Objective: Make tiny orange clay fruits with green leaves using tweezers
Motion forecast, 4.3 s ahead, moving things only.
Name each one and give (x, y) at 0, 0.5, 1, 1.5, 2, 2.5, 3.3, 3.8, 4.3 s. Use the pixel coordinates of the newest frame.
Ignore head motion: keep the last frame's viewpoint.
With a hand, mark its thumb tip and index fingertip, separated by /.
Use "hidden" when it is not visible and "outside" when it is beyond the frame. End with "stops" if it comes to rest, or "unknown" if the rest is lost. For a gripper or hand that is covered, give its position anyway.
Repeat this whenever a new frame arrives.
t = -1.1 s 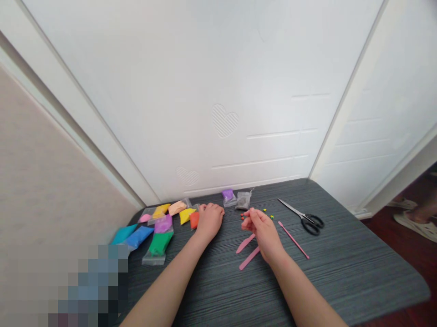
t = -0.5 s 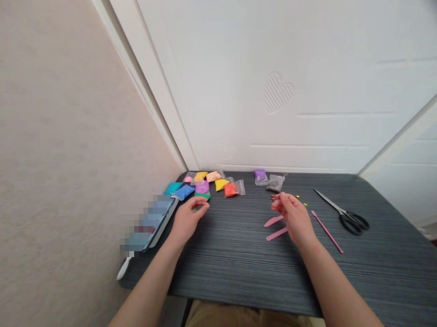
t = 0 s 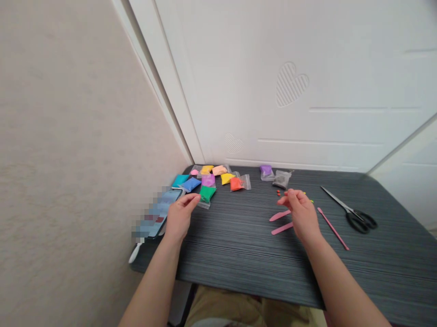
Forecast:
bag of orange clay: (238, 183) (238, 183) (238, 183) (238, 183) (238, 183) (238, 183) (238, 183) (242, 179) (246, 175)
bag of dark gray clay: (282, 179) (282, 179) (282, 179) (282, 179) (282, 179) (282, 179) (290, 174) (286, 173) (286, 173)
left hand: (200, 199)/(200, 196) (239, 184)/(238, 188) (271, 187)/(268, 188) (266, 181)/(270, 178) (262, 175)/(271, 172) (272, 174)/(271, 170) (287, 179)/(290, 173) (255, 177)/(254, 172) (243, 179)/(239, 172)
right hand: (290, 192)/(285, 196) (317, 186)/(306, 190) (313, 185)/(308, 186) (313, 185)/(308, 185) (313, 185)/(307, 188) (306, 186)/(305, 181) (306, 185)/(297, 186) (302, 186)/(303, 188) (303, 186)/(299, 187)

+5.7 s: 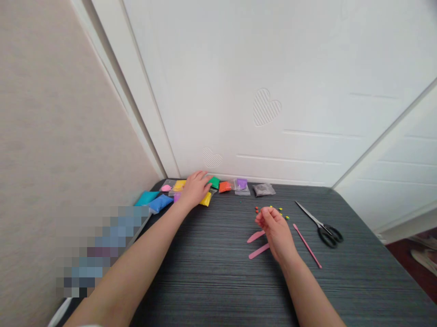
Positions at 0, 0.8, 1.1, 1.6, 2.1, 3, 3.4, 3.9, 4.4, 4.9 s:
small piece of orange clay: hidden hidden (256, 217) (245, 218) (246, 220) (233, 221) (234, 225) (233, 225) (230, 225) hidden
left hand: (211, 184)/(214, 177) (207, 208)/(209, 202) (209, 202)/(210, 197) (215, 209)/(218, 207) (224, 215)/(228, 215) (231, 224)/(235, 221) (234, 227)/(239, 226) (233, 226)/(236, 224) (230, 227)/(231, 220) (223, 214)/(226, 225)
right hand: (266, 209)/(262, 212) (270, 209)/(262, 209) (258, 216)/(260, 215) (249, 223)/(244, 216) (246, 225)/(244, 220) (242, 231)/(235, 228) (240, 231)/(234, 231) (243, 228)/(238, 226) stops

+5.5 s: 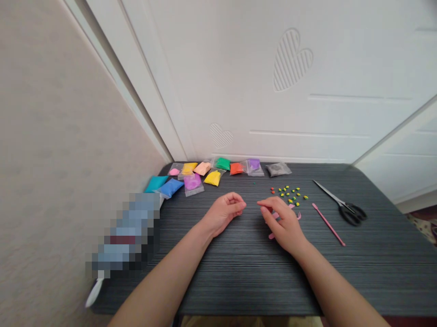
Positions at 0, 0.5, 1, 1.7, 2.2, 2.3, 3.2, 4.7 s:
left hand: (246, 205)/(243, 204) (245, 202)/(251, 199) (254, 215)/(255, 214) (255, 241)/(256, 220) (257, 248)/(255, 222) (262, 243)/(257, 218) (257, 253)/(253, 225) (259, 252)/(255, 224)
right hand: (264, 210)/(258, 206) (265, 211)/(259, 205) (269, 207)/(262, 202) (284, 199)/(276, 195) (292, 194)/(283, 190) stops

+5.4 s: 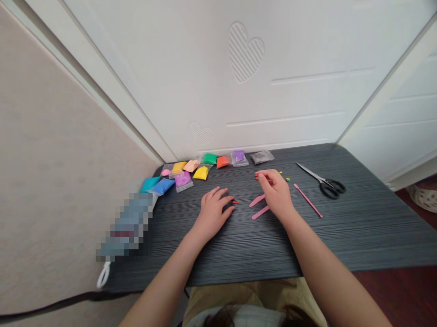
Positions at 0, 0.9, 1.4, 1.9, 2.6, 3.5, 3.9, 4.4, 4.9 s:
left hand: (232, 207)/(233, 199) (234, 216)/(234, 198) (232, 216)/(233, 197) (234, 216)/(235, 196) (233, 217)/(235, 197) (231, 212)/(232, 193) (233, 217)/(235, 196) stops

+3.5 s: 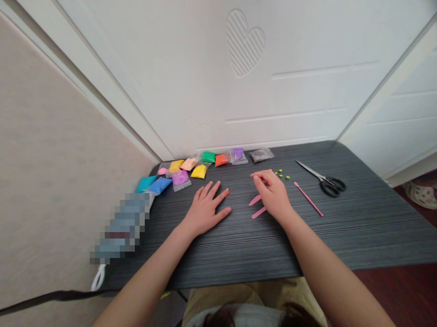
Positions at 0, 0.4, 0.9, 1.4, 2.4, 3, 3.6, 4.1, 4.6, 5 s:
pink plastic clay knife: (257, 200) (257, 200) (257, 200) (257, 200) (257, 200) (257, 200) (257, 200) (243, 197) (239, 193) (237, 194)
left hand: (231, 212)/(231, 192) (232, 216)/(235, 195) (232, 218)/(235, 196) (232, 217)/(235, 195) (234, 215)/(237, 194) (233, 216)/(237, 195) (231, 203)/(231, 196) (229, 200)/(230, 199) (232, 199)/(232, 199) (225, 195)/(231, 191)
right hand: (258, 178)/(252, 178) (258, 177)/(251, 178) (257, 178)/(251, 178) (257, 178)/(250, 178) (257, 178)/(250, 178) (256, 178)/(251, 178) (260, 186)/(254, 184) (249, 196)/(248, 199) (244, 196)/(242, 195) (242, 198)/(242, 198)

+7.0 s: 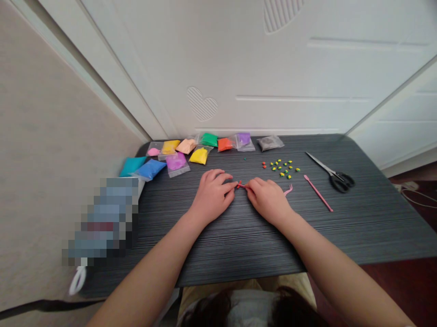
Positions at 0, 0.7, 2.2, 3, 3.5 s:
pink plastic clay knife: (244, 186) (242, 186) (252, 177) stops
tiny bit of orange clay: hidden hidden (239, 184) (222, 167) (221, 167)
left hand: (233, 189)/(239, 185) (233, 188)/(235, 183) (237, 181)/(240, 181) (222, 171)/(223, 163) (221, 172)/(221, 166)
right hand: (249, 189)/(248, 190) (250, 190)/(251, 191) (258, 181)/(255, 180) (256, 182)/(253, 181) (254, 184)/(250, 181)

